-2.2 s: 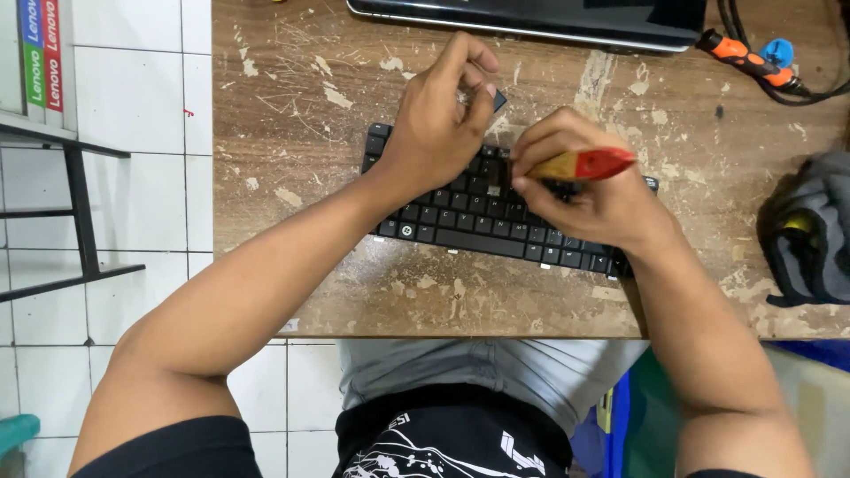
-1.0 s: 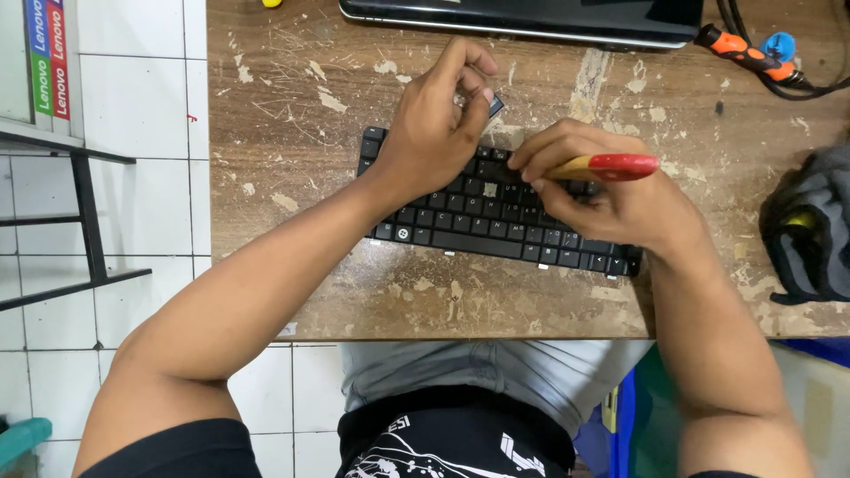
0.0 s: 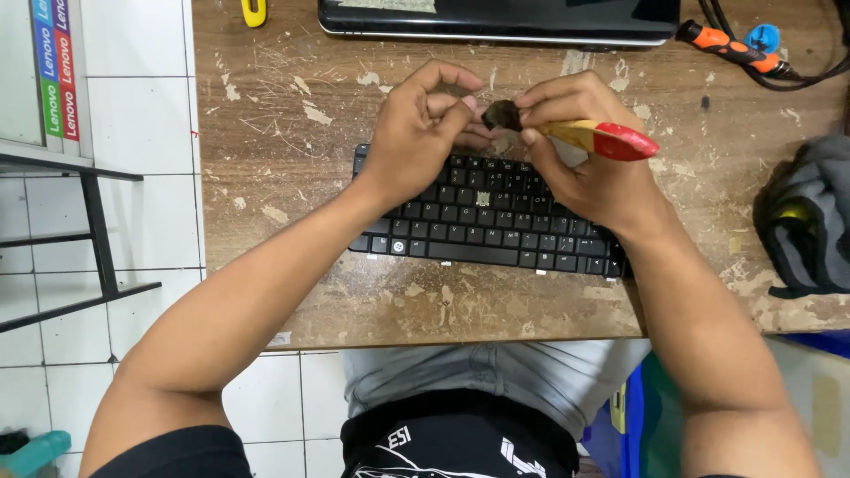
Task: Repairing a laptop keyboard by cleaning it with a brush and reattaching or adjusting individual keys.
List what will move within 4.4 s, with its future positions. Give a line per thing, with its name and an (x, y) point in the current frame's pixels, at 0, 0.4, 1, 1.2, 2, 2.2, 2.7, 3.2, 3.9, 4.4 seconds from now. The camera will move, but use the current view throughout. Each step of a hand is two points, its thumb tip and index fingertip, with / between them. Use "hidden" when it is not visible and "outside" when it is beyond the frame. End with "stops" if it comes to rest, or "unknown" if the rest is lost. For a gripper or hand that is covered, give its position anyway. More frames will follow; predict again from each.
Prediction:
paintbrush with red-tipped wooden handle: (571, 131) (569, 133) (563, 133) (585, 105) (541, 116) stops
black keycap: (486, 117) (489, 121) (486, 125) (489, 122) (515, 156) (513, 164) (503, 182) (482, 195) stops
left hand: (475, 108)/(482, 91) (483, 120)/(482, 89) (482, 131)/(476, 95) (481, 128)/(477, 94) (503, 153)/(505, 147) (508, 161)/(505, 149) (495, 140)/(509, 114) (484, 161)/(485, 152) (481, 201)/(493, 146) (471, 199)/(475, 162)
right hand: (523, 126)/(530, 120) (518, 132)/(525, 124) (517, 136)/(517, 127) (559, 103)/(560, 97) (515, 187)/(508, 134) (516, 182)/(509, 147) (511, 189)/(494, 177) (493, 204)/(485, 184) (494, 202)/(502, 198) (497, 199)/(502, 198)

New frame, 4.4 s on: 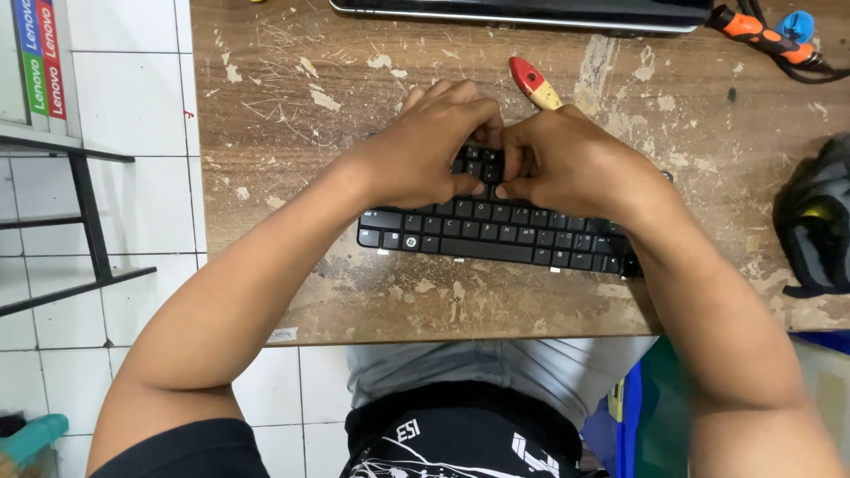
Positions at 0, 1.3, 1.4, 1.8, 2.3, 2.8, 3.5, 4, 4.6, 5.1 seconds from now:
paintbrush with red-tipped wooden handle: (551, 102) (551, 102) (551, 102) (551, 102) (551, 102) (551, 102) (594, 152) (569, 182) (579, 201) (584, 172)
black keycap: hidden hidden hidden hidden (488, 189) (491, 179) (483, 97) stops
left hand: (482, 192)/(488, 154) (464, 206)/(467, 188) (464, 206)/(466, 190) (471, 202)/(480, 182) (489, 193)/(486, 188) (492, 176)/(486, 176) (489, 110)/(497, 70) (483, 109)/(490, 63) (485, 115)/(498, 66) (487, 110)/(497, 66)
right hand: (510, 193)/(516, 192) (507, 198)/(519, 175) (509, 197)/(518, 176) (524, 201)/(527, 186) (509, 195)/(519, 181) (513, 185)/(528, 177) (554, 172)/(560, 151) (519, 192)/(531, 178) (543, 217)/(532, 214) (536, 179)/(544, 171)

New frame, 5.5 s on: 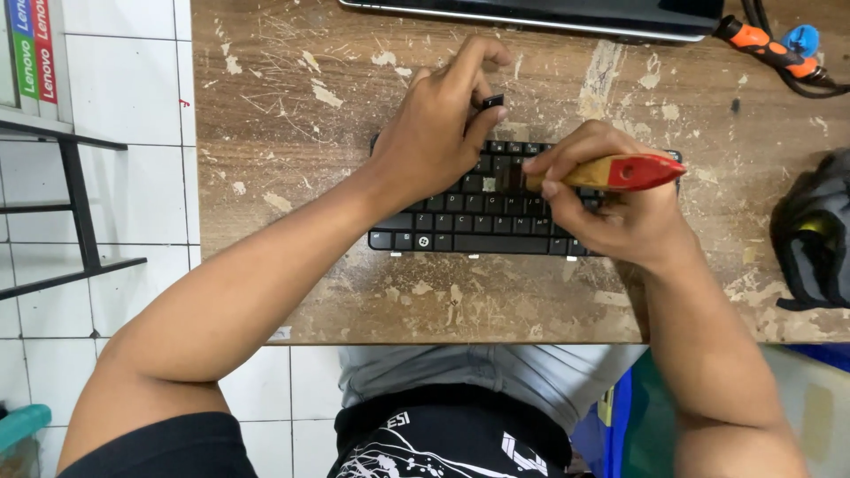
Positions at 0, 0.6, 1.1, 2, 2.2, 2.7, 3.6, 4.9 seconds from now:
paintbrush with red-tipped wooden handle: (588, 174) (594, 168) (642, 167) (552, 209) (610, 133) (742, 108) (699, 143) (635, 137)
black keycap: (493, 101) (493, 104) (491, 101) (494, 104) (505, 106) (529, 137) (531, 150) (513, 118)
left hand: (493, 118)/(507, 66) (498, 118)/(509, 76) (499, 115)/(508, 76) (496, 118)/(524, 85) (507, 116)/(502, 104) (527, 128)/(493, 138) (534, 149)/(510, 156) (516, 140)/(526, 98)
right hand: (543, 186)/(555, 174) (549, 174)/(565, 165) (605, 169)/(603, 164) (552, 198)/(502, 182) (574, 136)/(568, 118) (703, 100)/(683, 92) (610, 137)/(614, 133) (572, 133)/(596, 117)

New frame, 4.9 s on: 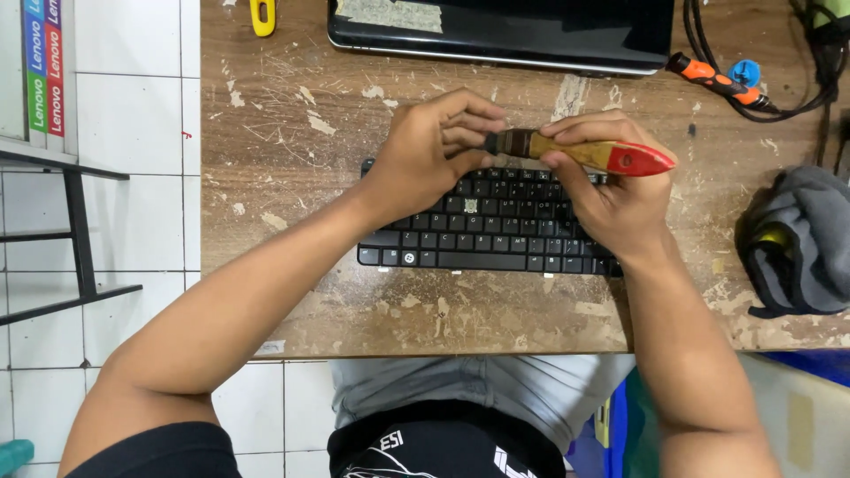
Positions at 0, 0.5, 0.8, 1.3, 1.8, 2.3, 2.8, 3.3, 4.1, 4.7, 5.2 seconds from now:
paintbrush with red-tipped wooden handle: (580, 151) (573, 158) (572, 161) (582, 146) (567, 131) (558, 137) stops
black keycap: (491, 142) (491, 144) (489, 142) (491, 138) (504, 142) (511, 160) (503, 177) (475, 199) stops
left hand: (495, 161)/(502, 123) (486, 153)/(507, 91) (487, 156)/(503, 84) (482, 150)/(497, 74) (506, 153)/(507, 75) (505, 157)/(506, 131) (493, 163)/(509, 137) (476, 145)/(490, 139) (478, 138)/(488, 139) (467, 150)/(484, 150) (444, 253)/(460, 152)
right hand: (543, 154)/(563, 139) (536, 160)/(544, 152) (538, 164)/(543, 160) (547, 148)/(551, 140) (549, 141)/(558, 101) (506, 179)/(512, 141) (498, 193)/(500, 164) (481, 214)/(476, 190) (471, 205)/(470, 198) (475, 205)/(491, 208) (480, 206)/(483, 185)

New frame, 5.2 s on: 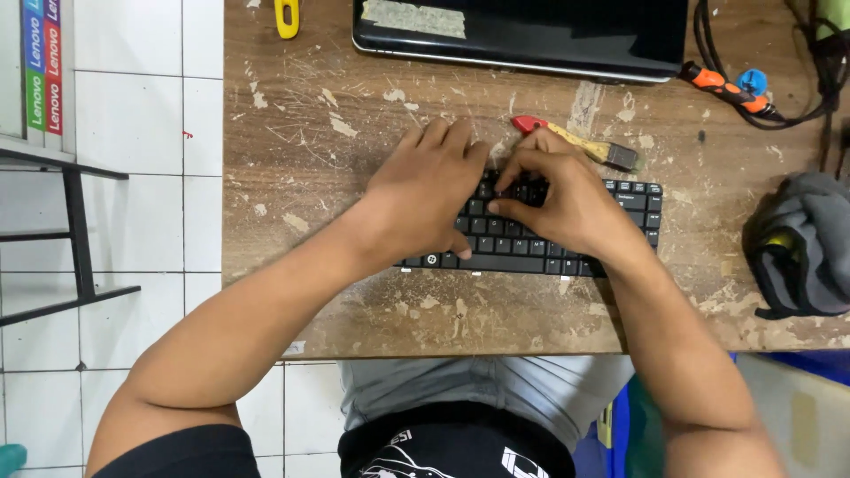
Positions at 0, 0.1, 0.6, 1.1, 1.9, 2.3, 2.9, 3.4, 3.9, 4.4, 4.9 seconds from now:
paintbrush with red-tipped wooden handle: (576, 142) (576, 142) (576, 142) (576, 142) (576, 142) (576, 142) (576, 142) (576, 142) (584, 131) (637, 133) (637, 133)
black laptop keyboard: (519, 224) (519, 224) (523, 219) (527, 220) (520, 214) (525, 215) (532, 217) stops
left hand: (459, 256)/(476, 156) (458, 256)/(469, 159) (479, 217)/(482, 177) (483, 197)/(489, 173) (480, 192)/(488, 151) (494, 205)/(495, 157) (497, 209)/(487, 162) (479, 222)/(491, 165) (522, 216)/(512, 160) (523, 215)/(497, 168) (502, 212)/(499, 169)
right hand: (495, 210)/(498, 189) (493, 215)/(494, 174) (504, 206)/(496, 164) (499, 211)/(497, 170) (489, 203)/(495, 160) (509, 188)/(494, 157) (501, 211)/(495, 164) (520, 179)/(502, 154) (553, 141)/(554, 131) (523, 187)/(529, 145) (514, 215)/(516, 169)

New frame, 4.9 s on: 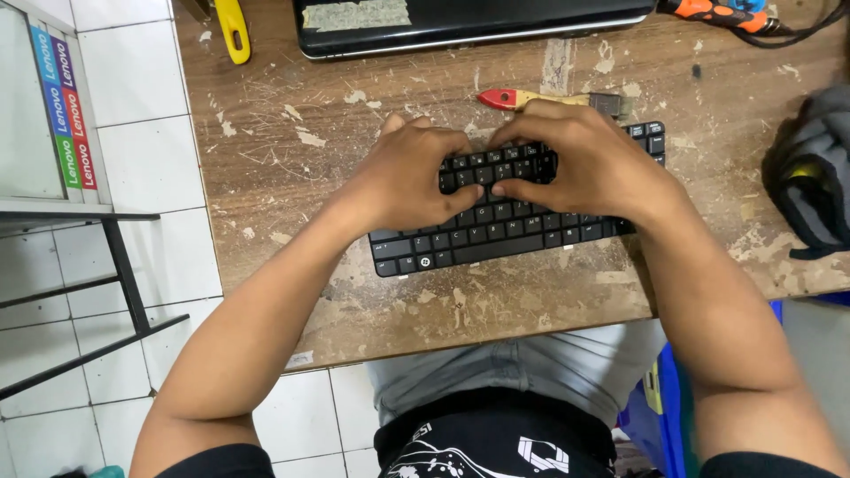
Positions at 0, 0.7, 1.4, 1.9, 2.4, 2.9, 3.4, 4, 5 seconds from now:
paintbrush with red-tipped wooden handle: (555, 101) (555, 101) (555, 101) (555, 101) (555, 101) (555, 101) (554, 86) (470, 178) (456, 227)
black keycap: hidden hidden hidden hidden (465, 196) (467, 185) (453, 118) (439, 138) (442, 139)
left hand: (485, 194)/(480, 149) (485, 200)/(476, 148) (465, 214)/(467, 170) (458, 213)/(455, 204) (464, 198)/(466, 197) (461, 194)/(456, 194) (453, 133)/(458, 120) (436, 150)/(442, 146) (436, 149)/(445, 147)
right hand: (497, 195)/(492, 147) (510, 190)/(497, 149) (500, 185)/(507, 143) (496, 175)/(498, 157) (488, 198)/(492, 167) (489, 192)/(495, 165) (572, 101)/(573, 83) (493, 199)/(485, 180) (488, 222)/(482, 217)

